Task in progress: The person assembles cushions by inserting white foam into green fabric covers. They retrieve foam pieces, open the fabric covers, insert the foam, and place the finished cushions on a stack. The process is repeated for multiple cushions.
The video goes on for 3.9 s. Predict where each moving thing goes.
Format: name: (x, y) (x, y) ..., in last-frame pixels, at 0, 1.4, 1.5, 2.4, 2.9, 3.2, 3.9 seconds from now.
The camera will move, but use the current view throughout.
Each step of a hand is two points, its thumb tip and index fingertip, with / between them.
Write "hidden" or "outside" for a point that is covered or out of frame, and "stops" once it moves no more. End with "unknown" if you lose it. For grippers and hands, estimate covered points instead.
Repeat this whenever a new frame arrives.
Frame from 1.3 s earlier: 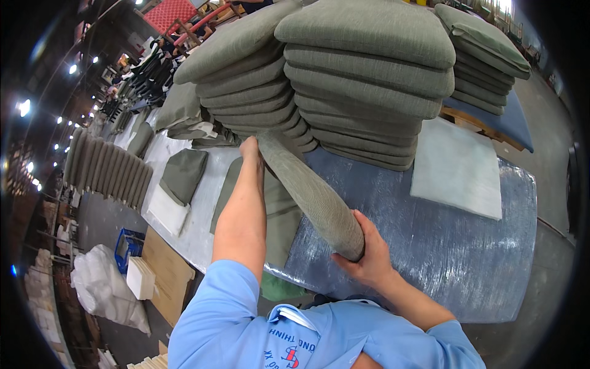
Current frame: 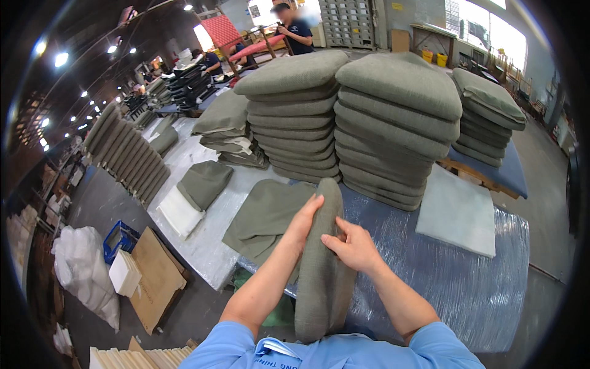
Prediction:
green fabric-covered cushion: (324, 263) (341, 250) (340, 251) (340, 252) (338, 251) (336, 254) (340, 248)
left hand: (320, 196)/(326, 195) (335, 173)/(343, 170) (337, 177)/(344, 171) (338, 185)/(339, 181) (335, 170)/(342, 171) (346, 165)/(350, 161) (336, 173)/(338, 170)
right hand: (326, 239)/(339, 220) (367, 172)/(357, 164) (366, 176)/(356, 167) (363, 187)/(352, 182) (366, 171)/(355, 167) (362, 182)/(356, 172) (365, 183)/(356, 177)

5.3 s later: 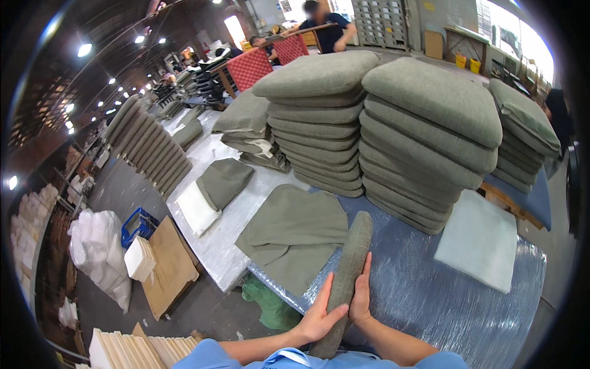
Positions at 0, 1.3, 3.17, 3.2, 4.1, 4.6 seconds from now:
green fabric-covered cushion: (348, 277) (342, 286) (370, 240) (371, 241) (306, 294) (344, 317)
left hand: (346, 309)/(329, 274) (266, 317)/(286, 311) (344, 288)/(327, 260) (346, 288)/(330, 260) (243, 311)/(251, 309) (277, 335)/(284, 334)
right hand: (363, 273)/(368, 252) (412, 224)/(395, 226) (416, 222)/(403, 216) (415, 222)/(403, 216) (366, 294)/(354, 300) (384, 324)/(395, 298)

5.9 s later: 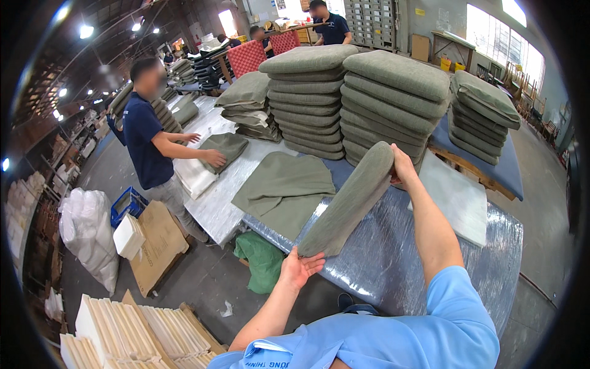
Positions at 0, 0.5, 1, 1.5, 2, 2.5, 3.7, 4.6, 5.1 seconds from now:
green fabric-covered cushion: (350, 201) (346, 199) (355, 215) (354, 213) (356, 209) (348, 212) (345, 211) (343, 199) (337, 199)
left hand: (294, 245)/(313, 248) (281, 227)/(296, 235) (289, 200)/(292, 207) (290, 180)/(300, 183) (325, 178)/(307, 177) (353, 220)/(334, 199) (352, 229)/(332, 191) (337, 210)/(324, 183) (326, 220)/(307, 193)
right hand: (393, 142)/(385, 150) (401, 147)/(401, 147) (416, 197)/(407, 192) (401, 222)/(405, 209) (399, 199)/(392, 194) (367, 214)/(364, 197) (356, 226)/(361, 203) (348, 160)/(344, 167) (360, 149)/(358, 155)

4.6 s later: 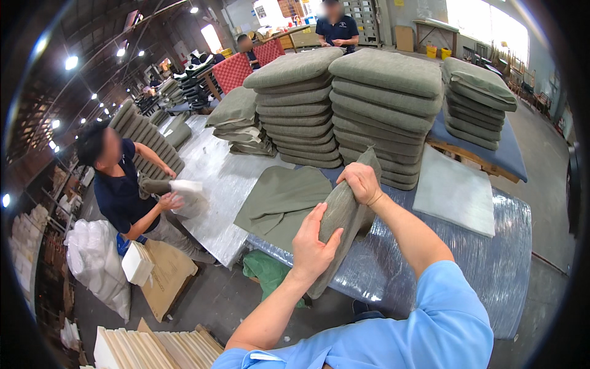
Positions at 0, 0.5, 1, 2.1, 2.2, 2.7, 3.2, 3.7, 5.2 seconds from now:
green fabric-covered cushion: (345, 217) (339, 216) (370, 218) (385, 278) (385, 279) (393, 283) (429, 258) (451, 255) (440, 232)
left hand: (339, 230)/(323, 204) (329, 241)/(307, 215) (328, 242)/(314, 219) (353, 270)/(353, 262) (357, 272)/(357, 265) (397, 273)/(395, 269) (454, 255)/(451, 234) (444, 242)/(444, 224) (411, 241)/(391, 232)
right hand: (346, 174)/(342, 181) (358, 160)/(356, 166) (432, 190)/(431, 190) (450, 252)/(445, 260) (450, 254)/(443, 263) (419, 304)/(428, 273) (451, 284)/(463, 254) (476, 285)/(485, 262) (464, 273)/(476, 250)

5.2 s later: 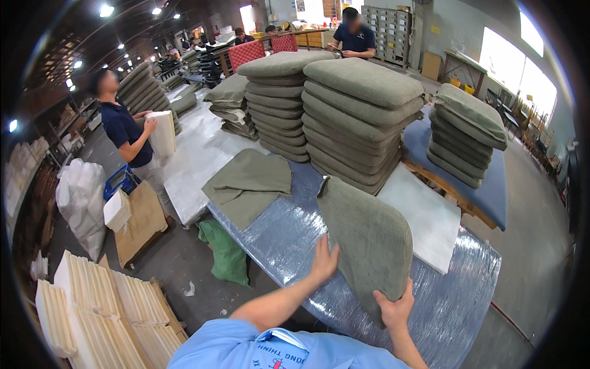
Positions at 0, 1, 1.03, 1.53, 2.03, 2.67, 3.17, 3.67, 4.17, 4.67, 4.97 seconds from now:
green fabric-covered cushion: (367, 244) (398, 280) (392, 281) (366, 298) (354, 270) (371, 42) hidden hidden hidden hidden hidden
left hand: (338, 245)/(324, 231) (345, 284)/(358, 294) (344, 284)/(355, 293) (331, 291)/(330, 289) (297, 261)/(312, 241) (228, 230)/(230, 220) (190, 330)/(194, 336) (197, 300)/(199, 303) (192, 351)/(195, 354) (115, 333)/(117, 333) (63, 342)/(65, 343)
right hand: (376, 293)/(399, 275) (466, 279)/(457, 273) (459, 282)/(452, 277) (401, 339)/(393, 334) (361, 355)/(365, 340) (434, 88)/(434, 89) unknown

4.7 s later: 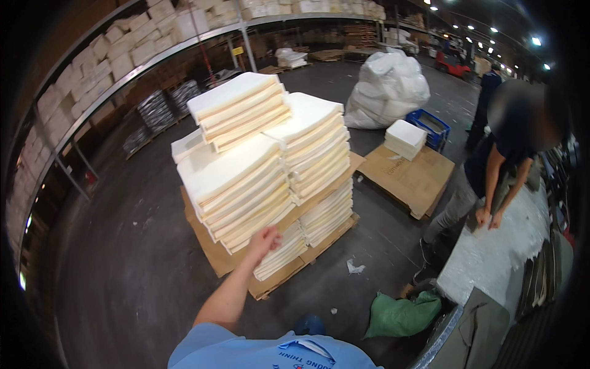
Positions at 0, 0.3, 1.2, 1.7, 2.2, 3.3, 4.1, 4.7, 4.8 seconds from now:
white foam seat pad: (232, 94) (232, 94) (232, 90) (249, 87) (241, 72) outside outside outside outside
left hand: (277, 228)/(279, 226) (213, 144)/(216, 144) (200, 93)/(200, 98) (215, 81)/(225, 85) (204, 73)/(212, 71) outside outside outside outside
right hand: outside (435, 324)/(431, 327) (360, 302)/(359, 306) (351, 308)/(350, 311) (326, 346)/(325, 348) outside outside outside outside

